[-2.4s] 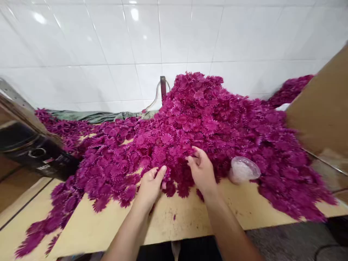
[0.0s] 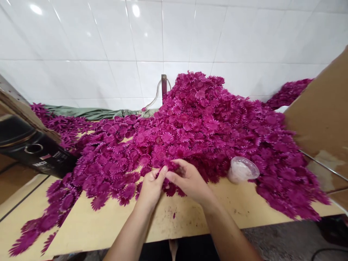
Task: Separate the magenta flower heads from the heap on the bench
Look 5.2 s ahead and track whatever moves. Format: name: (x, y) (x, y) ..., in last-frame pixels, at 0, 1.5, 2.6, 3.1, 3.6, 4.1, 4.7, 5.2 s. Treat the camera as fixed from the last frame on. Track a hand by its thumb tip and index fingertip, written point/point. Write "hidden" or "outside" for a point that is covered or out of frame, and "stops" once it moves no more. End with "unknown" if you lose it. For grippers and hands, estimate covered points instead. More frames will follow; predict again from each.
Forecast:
stack of magenta flower heads: (170, 167) (166, 168) (164, 174) (167, 172) (160, 178) (163, 179) (166, 168) (161, 176)
left hand: (168, 166)/(166, 181) (163, 165)/(164, 181) (174, 173)/(174, 172) (168, 167)/(169, 182) (169, 175)/(167, 183) (172, 177)/(166, 188) (171, 170)/(161, 183) (169, 175)/(164, 183)
right hand: (169, 173)/(168, 164) (165, 176)/(163, 173) (184, 154)/(184, 156) (169, 172)/(168, 172) (189, 148)/(186, 149) (190, 147)/(188, 153) (163, 181)/(163, 174) (183, 153)/(178, 152)

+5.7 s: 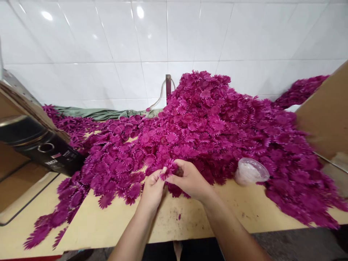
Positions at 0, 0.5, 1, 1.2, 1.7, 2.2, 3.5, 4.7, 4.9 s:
stack of magenta flower heads: (168, 170) (163, 174) (160, 172) (166, 167) (160, 174) (166, 168) (164, 171) (158, 174) (159, 169)
left hand: (170, 169)/(165, 181) (169, 174)/(167, 179) (168, 169)/(163, 177) (166, 166)/(161, 179) (170, 174)/(165, 181) (170, 171)/(165, 177) (168, 171)/(164, 184) (166, 169)/(157, 178) (166, 170)/(162, 169)
right hand: (164, 178)/(164, 174) (177, 158)/(174, 158) (178, 160)/(180, 140) (164, 170)/(165, 166) (192, 146)/(190, 143) (165, 174)/(164, 168) (180, 161)/(180, 158) (193, 147)/(193, 149) (192, 149)/(187, 144)

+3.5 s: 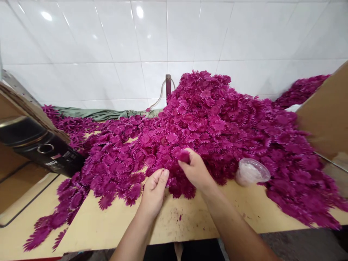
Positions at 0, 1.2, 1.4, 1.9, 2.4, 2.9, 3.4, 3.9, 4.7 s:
stack of magenta flower heads: (165, 173) (159, 175) (160, 170) (167, 172) (163, 172) (166, 166) (175, 173) (166, 171) (163, 170)
left hand: (169, 172)/(165, 186) (167, 170)/(158, 179) (166, 171)/(163, 170) (167, 170)/(165, 180) (168, 168)/(164, 175) (172, 168)/(172, 159) (179, 170)/(176, 181) (174, 168)/(168, 179) (169, 169)/(169, 176)
right hand: (181, 162)/(181, 159) (194, 148)/(193, 150) (193, 150)/(188, 145) (167, 174)/(170, 171) (172, 164)/(170, 167) (186, 159)/(187, 161) (196, 155)/(193, 161) (188, 159)/(184, 155) (202, 145)/(200, 141)

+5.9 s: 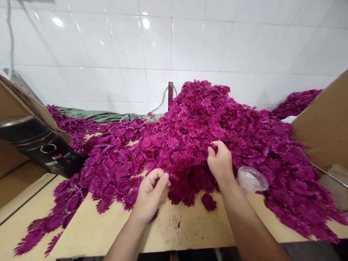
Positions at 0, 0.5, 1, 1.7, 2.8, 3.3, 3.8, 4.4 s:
stack of magenta flower heads: (164, 178) (168, 170) (175, 167) (177, 173) (179, 170) (171, 143) (149, 151) hidden
left hand: (171, 174)/(166, 184) (172, 173)/(175, 173) (178, 169)/(175, 173) (178, 169)/(173, 180) (183, 171)/(180, 178) (189, 171)/(193, 167) unknown
right hand: (208, 149)/(205, 146) (198, 164)/(194, 161) (181, 168)/(181, 164) (178, 169)/(179, 173) (180, 172)/(180, 172) (174, 144)/(172, 140) (153, 151)/(149, 149) (179, 142)/(174, 141)

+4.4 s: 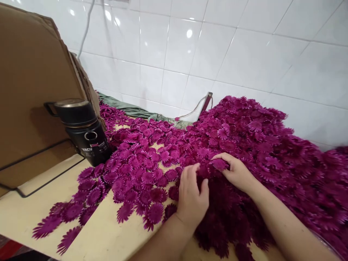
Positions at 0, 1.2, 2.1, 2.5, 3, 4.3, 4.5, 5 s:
small bunch of magenta flower heads: (219, 165) hidden (248, 203) (246, 205) (253, 205) (276, 231) (270, 230) (291, 251)
left hand: (203, 181)/(202, 167) (203, 176)/(208, 175) (230, 198)/(226, 212) (249, 212)/(249, 196) (235, 184)/(238, 185) (275, 234)/(279, 225) (259, 221)/(268, 224) (254, 205)/(268, 196)
right hand: (217, 165)/(211, 161) (264, 167)/(255, 158) (245, 201)/(239, 204) (245, 198)/(248, 217) (252, 212)/(245, 215) (281, 224)/(272, 239) (280, 232)/(270, 241) (289, 247)/(275, 238)

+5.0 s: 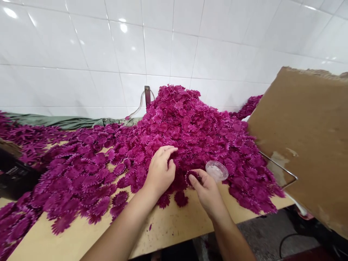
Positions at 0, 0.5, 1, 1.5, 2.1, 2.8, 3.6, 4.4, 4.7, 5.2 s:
small bunch of magenta flower heads: (192, 178) (188, 176) (179, 177) (170, 175) (179, 184) (175, 174) (179, 173) (191, 183) stops
left hand: (171, 161)/(179, 151) (189, 180)/(193, 173) (179, 177)/(179, 184) (174, 170)/(165, 184) (178, 181)/(172, 190) (179, 177)/(176, 178) (175, 175)/(180, 180) (178, 170)/(187, 163) (193, 188)/(195, 180) (188, 183)/(192, 184)
right hand: (189, 175)/(188, 175) (191, 169)/(188, 178) (183, 173)/(176, 174) (176, 168)/(177, 158) (196, 149)/(192, 150) (177, 174)/(175, 169) (178, 177)/(181, 174) (193, 183)/(191, 183) (192, 180)/(195, 192) (191, 185)/(190, 191)

